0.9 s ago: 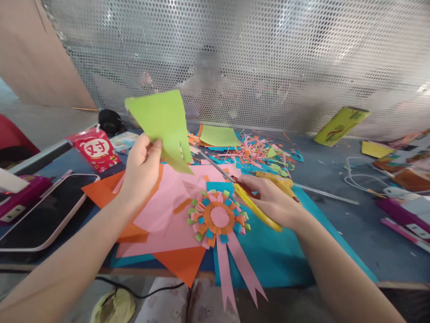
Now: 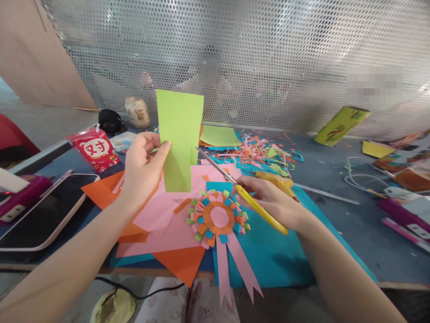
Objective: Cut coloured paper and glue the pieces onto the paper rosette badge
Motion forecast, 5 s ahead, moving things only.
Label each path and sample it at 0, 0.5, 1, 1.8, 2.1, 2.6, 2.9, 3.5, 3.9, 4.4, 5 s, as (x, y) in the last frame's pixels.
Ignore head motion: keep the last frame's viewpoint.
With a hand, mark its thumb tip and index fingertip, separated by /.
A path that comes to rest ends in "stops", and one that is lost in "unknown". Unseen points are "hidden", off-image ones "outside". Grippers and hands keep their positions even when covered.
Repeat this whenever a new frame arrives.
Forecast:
light green paper sheet: (179, 135) (198, 151) (196, 149) (178, 143) (186, 154) (185, 155) (159, 159) stops
small green paper strip: hidden hidden hidden (186, 163) (191, 172) (188, 189) (188, 189) (197, 195) (188, 174) (196, 173) (196, 172)
yellow hot glue gun: (282, 184) (282, 184) (282, 184) (282, 184) (282, 184) (282, 184) (282, 184) (282, 184) (283, 187) (285, 161) (249, 158)
left hand: (171, 142)/(162, 143) (200, 166)/(196, 157) (202, 170)/(197, 166) (167, 141)/(170, 141) (176, 149)/(180, 149) (176, 150)/(179, 148) (153, 152)/(153, 149) (189, 201)/(198, 190) (194, 180)/(194, 182) (194, 172)/(192, 173) (194, 170)/(192, 173)
right hand: (235, 196)/(232, 195) (234, 192)/(240, 197) (233, 194)/(237, 198) (234, 194)/(237, 197) (234, 197)/(231, 197) (234, 196)/(234, 199) (236, 189)/(239, 193) (235, 184)/(240, 176) (267, 170)/(287, 175) (277, 168)/(283, 177) (246, 171)/(256, 163)

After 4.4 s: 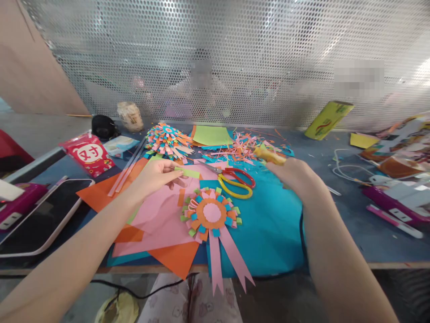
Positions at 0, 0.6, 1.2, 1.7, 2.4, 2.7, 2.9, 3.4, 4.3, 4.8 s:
small green paper strip: (187, 171) (187, 171) (187, 172) (187, 170) (189, 171) (189, 171) (189, 171) (190, 171) (196, 176) (197, 177)
yellow hot glue gun: (271, 156) (235, 154) (234, 155) (234, 155) (255, 159) (257, 164) (260, 167) (260, 167) hidden hidden
paper rosette badge with pink tails: (212, 213) (212, 213) (212, 213) (212, 213) (212, 213) (212, 213) (212, 213) (212, 212) (230, 164) (225, 168)
left hand: (186, 171)/(185, 172) (186, 170)/(184, 172) (187, 172)/(186, 174) (186, 170)/(184, 172) (188, 171)/(185, 171) (187, 171)/(185, 171) (188, 170)/(184, 171) (189, 171)/(187, 172) (201, 177)/(198, 177) (206, 187)/(205, 180)
right hand: (266, 164)/(272, 172) (235, 168)/(244, 159) (235, 168)/(243, 161) (235, 167)/(245, 162) (253, 163)/(263, 162) (259, 166)/(267, 166) (237, 168)/(240, 167) (220, 188)/(222, 189) (237, 158)/(242, 153) (233, 160)/(240, 153)

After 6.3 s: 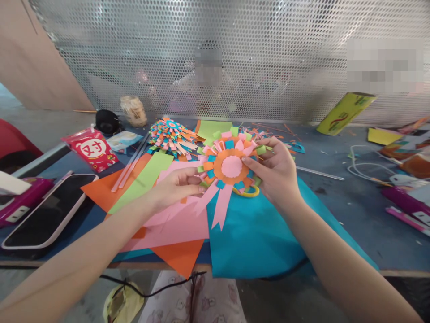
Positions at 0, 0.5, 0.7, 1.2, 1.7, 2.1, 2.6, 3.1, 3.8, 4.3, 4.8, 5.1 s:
yellow hot glue gun: (272, 165) (272, 165) (272, 165) (272, 165) (272, 165) (272, 165) (272, 165) (272, 165) (272, 165) (270, 163) (270, 147) (242, 146)
paper rosette badge with pink tails: (231, 167) (230, 167) (230, 168) (230, 172) (230, 171) (229, 171) (229, 171) (215, 190) (212, 184) stops
left hand: (208, 192)/(209, 183) (214, 184)/(211, 179) (214, 187)/(210, 179) (208, 187)/(207, 179) (216, 188)/(211, 178) (217, 187)/(213, 178) (216, 187)/(213, 179) (195, 155)/(201, 169) (201, 169)/(193, 170) (196, 169)/(192, 171) (196, 171)/(193, 169) (200, 172)/(197, 170)
right hand: (239, 159)/(258, 145) (238, 159)/(262, 145) (237, 159)/(263, 146) (246, 164)/(269, 151) (244, 164)/(267, 151) (242, 165)/(266, 151) (240, 165)/(264, 150) (222, 231)/(228, 240) (217, 205)/(213, 203) (253, 166)/(275, 171) (266, 157)/(276, 156) (240, 165)/(249, 150)

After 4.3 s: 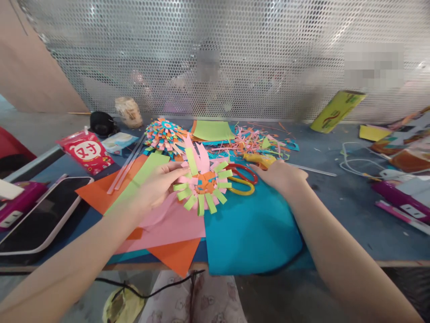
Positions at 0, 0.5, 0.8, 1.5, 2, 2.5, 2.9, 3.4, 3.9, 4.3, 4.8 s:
small green paper strip: (192, 161) (192, 162) (193, 164) (192, 164) (191, 162) (189, 161) (189, 161) (190, 161) (190, 163) (194, 174) (190, 170)
yellow hot glue gun: (265, 161) (265, 146) (236, 145) (231, 150) (233, 149) (230, 153) (242, 144) (263, 160) (268, 163) stops
paper rosette badge with pink tails: (206, 182) (207, 183) (206, 185) (206, 184) (206, 183) (205, 181) (204, 180) (206, 181) (212, 178) (215, 181) (216, 180)
left hand: (192, 169)/(188, 170) (192, 170)/(189, 169) (195, 172)/(192, 170) (193, 170)/(189, 170) (191, 170)/(189, 169) (189, 168)/(188, 169) (190, 167)/(186, 169) (190, 168)/(186, 170) (179, 153)/(185, 166) (191, 170)/(191, 171) (185, 158)/(187, 166)
right hand: (248, 164)/(270, 169) (261, 155)/(270, 154) (235, 164)/(243, 149) (233, 166)/(239, 155) (235, 166)/(239, 155) (235, 168)/(238, 158) (239, 162)/(248, 150) (260, 159)/(276, 159) (221, 184)/(220, 170) (225, 183)/(222, 170) (226, 182)/(231, 172)

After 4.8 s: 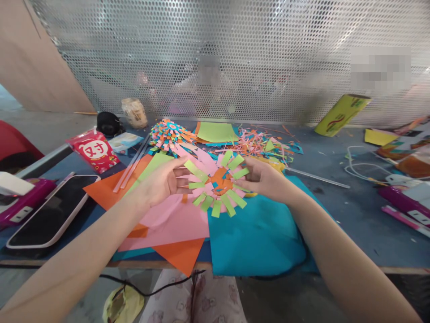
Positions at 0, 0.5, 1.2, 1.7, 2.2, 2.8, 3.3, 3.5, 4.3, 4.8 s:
small green paper strip: (196, 170) (195, 170) (197, 171) (200, 179) stops
left hand: (191, 159)/(193, 167) (187, 164)/(191, 167) (191, 160)/(192, 170) (201, 170)/(196, 173) stops

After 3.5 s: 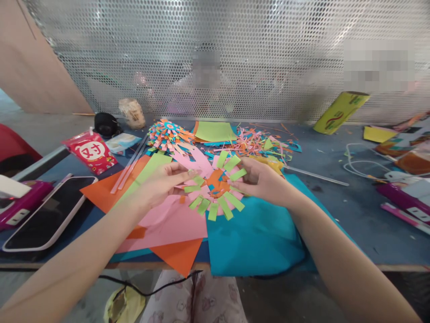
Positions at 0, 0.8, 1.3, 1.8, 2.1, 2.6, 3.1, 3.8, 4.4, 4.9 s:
paper rosette badge with pink tails: (218, 183) (218, 183) (217, 183) (217, 182) (218, 182) (224, 164) (228, 166) (227, 169) stops
left hand: (200, 172)/(192, 173) (200, 172)/(197, 172) (198, 171)/(195, 172) (196, 170)/(194, 172) (196, 170)/(194, 172) (170, 140)/(190, 161) (194, 170)/(197, 167) (203, 182)/(201, 169) (201, 183)/(196, 169) (201, 179)/(198, 168)
right hand: (229, 184)/(229, 173) (229, 184)/(233, 174) (229, 185)/(234, 174) (229, 184)/(234, 173) (229, 184)/(234, 173) (245, 174)/(240, 179) (255, 165)/(251, 175) (252, 166)/(249, 177) (247, 164)/(242, 175) (247, 165)/(243, 177)

